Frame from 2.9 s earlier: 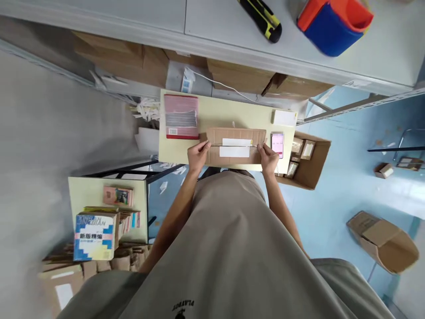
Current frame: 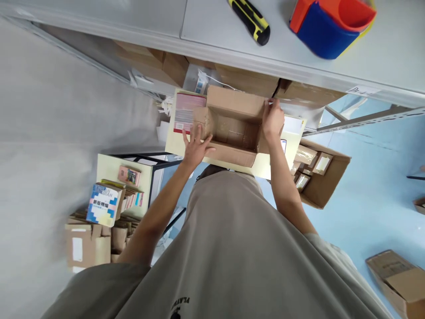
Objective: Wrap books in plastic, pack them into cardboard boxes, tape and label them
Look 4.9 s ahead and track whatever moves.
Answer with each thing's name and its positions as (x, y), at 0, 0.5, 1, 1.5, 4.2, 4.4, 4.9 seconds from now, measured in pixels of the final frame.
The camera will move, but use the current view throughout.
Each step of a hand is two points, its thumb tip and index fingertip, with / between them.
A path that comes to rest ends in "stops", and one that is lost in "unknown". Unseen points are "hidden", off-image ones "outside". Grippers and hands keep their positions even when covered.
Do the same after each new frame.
plastic-wrapped pink book: (187, 113) (187, 113) (187, 113) (187, 114) (232, 135) (233, 139) (231, 135)
left hand: (220, 147)/(213, 137) (217, 145)/(218, 142) (175, 117)/(178, 113) (182, 123)/(184, 120) (232, 131)/(243, 126) (230, 135)/(242, 134) (219, 139)/(227, 124)
right hand: (267, 99)/(267, 102) (266, 109)/(265, 113) (209, 121)/(212, 111) (195, 121)/(200, 121) (246, 135)/(248, 128) (246, 137)/(244, 136) (254, 139)/(253, 129)

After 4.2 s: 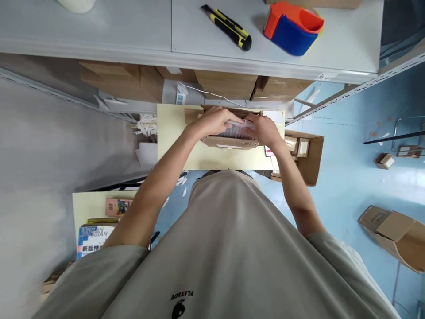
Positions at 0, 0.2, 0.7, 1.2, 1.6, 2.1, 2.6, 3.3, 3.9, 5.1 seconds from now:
plastic-wrapped pink book: (234, 131) (233, 136) (231, 132) (224, 126) (224, 126) hidden hidden hidden hidden hidden
orange and blue tape dispenser: (294, 28) (294, 28) (294, 28) (294, 28) (294, 28) (294, 28) (294, 28) (289, 28) (237, 126) (207, 136)
left hand: (231, 129)/(240, 122) (228, 134)/(238, 130) (218, 140)/(223, 124) (214, 139)/(209, 119) (217, 138)/(208, 120) (208, 126)/(208, 127) (207, 127)/(206, 129) (271, 52)/(283, 42) (234, 138)/(230, 137) (181, 139)/(187, 130)
right hand: (245, 129)/(244, 123) (243, 133)/(240, 132) (251, 132)/(248, 124) (241, 128)/(245, 123) (244, 121)/(250, 117) (247, 131)/(248, 129) (247, 133)/(247, 132) (285, 20)/(287, 24) (232, 135)/(235, 127) (206, 150)/(215, 139)

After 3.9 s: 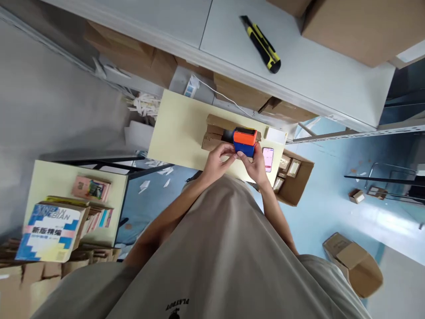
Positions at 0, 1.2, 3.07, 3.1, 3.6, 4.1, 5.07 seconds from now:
orange and blue tape dispenser: (245, 142) (214, 144) (224, 130) (223, 130) (217, 132) (235, 136) hidden
left hand: (239, 154)/(235, 150) (187, 142)/(195, 134) unknown
right hand: (238, 150)/(242, 141) (208, 157)/(219, 148) (206, 129)/(231, 134) (205, 128)/(231, 134) (199, 132)/(225, 134) (218, 136)/(241, 136) unknown

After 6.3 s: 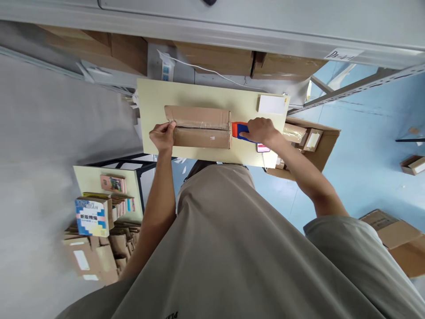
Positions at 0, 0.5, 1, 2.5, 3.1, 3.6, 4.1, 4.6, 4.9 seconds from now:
brown cardboard box: (199, 127) (199, 127) (199, 127) (199, 129) (195, 111) (199, 125) (197, 121) stops
orange and blue tape dispenser: (246, 132) (256, 127) outside outside stops
left hand: (173, 123)/(173, 123) (197, 114)/(190, 99) (284, 31)/outside (177, 126)/(175, 132) (174, 123)/(171, 123) (181, 143)/(178, 142) (181, 126)/(181, 119) (254, 115)/(255, 109) (257, 113)/(258, 107)
right hand: (239, 134)/(250, 131) (253, 132)/(263, 131) outside (222, 124)/(229, 132) (223, 127)/(229, 131) (222, 146)/(227, 150) (262, 131)/(263, 129) (279, 107)/(278, 110) (280, 107)/(277, 109)

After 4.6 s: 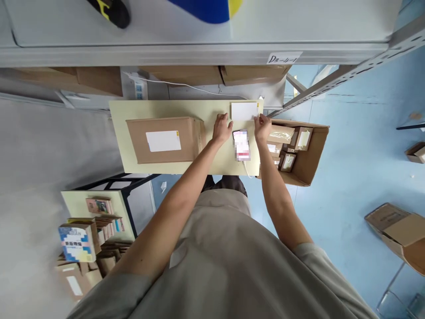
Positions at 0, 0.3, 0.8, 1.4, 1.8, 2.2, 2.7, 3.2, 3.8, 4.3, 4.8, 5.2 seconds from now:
white shipping label: (244, 111) (244, 110) (245, 109) (239, 107) (222, 107) (220, 108) (209, 101) (206, 146) (205, 171) (182, 177) (88, 196) (30, 193)
left hand: (231, 123)/(231, 117) (234, 120)/(234, 115) (232, 114)/(231, 112) (230, 102)/(229, 108) (213, 92)/(211, 101) (213, 95)/(212, 102) (203, 100)/(205, 104) (205, 161)/(202, 146) (206, 176)/(204, 176) (192, 182)/(191, 183) (145, 189)/(151, 189) (103, 193)/(106, 192)
right hand: (255, 113)/(257, 114) (256, 113)/(255, 114) (258, 114)/(257, 115) (245, 113)/(243, 113) (230, 96)/(232, 112) (231, 100)/(232, 113) (231, 99)/(231, 111) (217, 140)/(227, 145) (224, 152)/(232, 157) (203, 157)/(215, 158) (140, 191)/(147, 192) (106, 190)/(106, 194)

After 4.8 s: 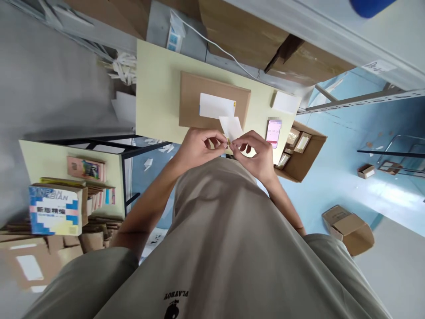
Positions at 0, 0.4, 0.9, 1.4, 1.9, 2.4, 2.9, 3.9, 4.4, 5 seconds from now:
white shipping label: (231, 128) (166, 120) (158, 114) (141, 106) (177, 120) (220, 128) (238, 133) (225, 129) (215, 111) (217, 110)
label backing paper: hidden hidden (148, 121) (142, 95) hidden hidden hidden hidden hidden hidden
left hand: (229, 145)/(226, 147) (170, 141)/(171, 141) (139, 122)/(144, 123) (123, 90)/(122, 92) unknown
right hand: (229, 145)/(229, 148) (175, 139)/(174, 144) (156, 127)/(158, 133) (156, 124)/(162, 132) (175, 128)/(184, 139) (208, 140)/(207, 144) (229, 149)/(233, 147) (240, 129)/(240, 138) (229, 108)/(232, 119) (232, 112)/(233, 118)

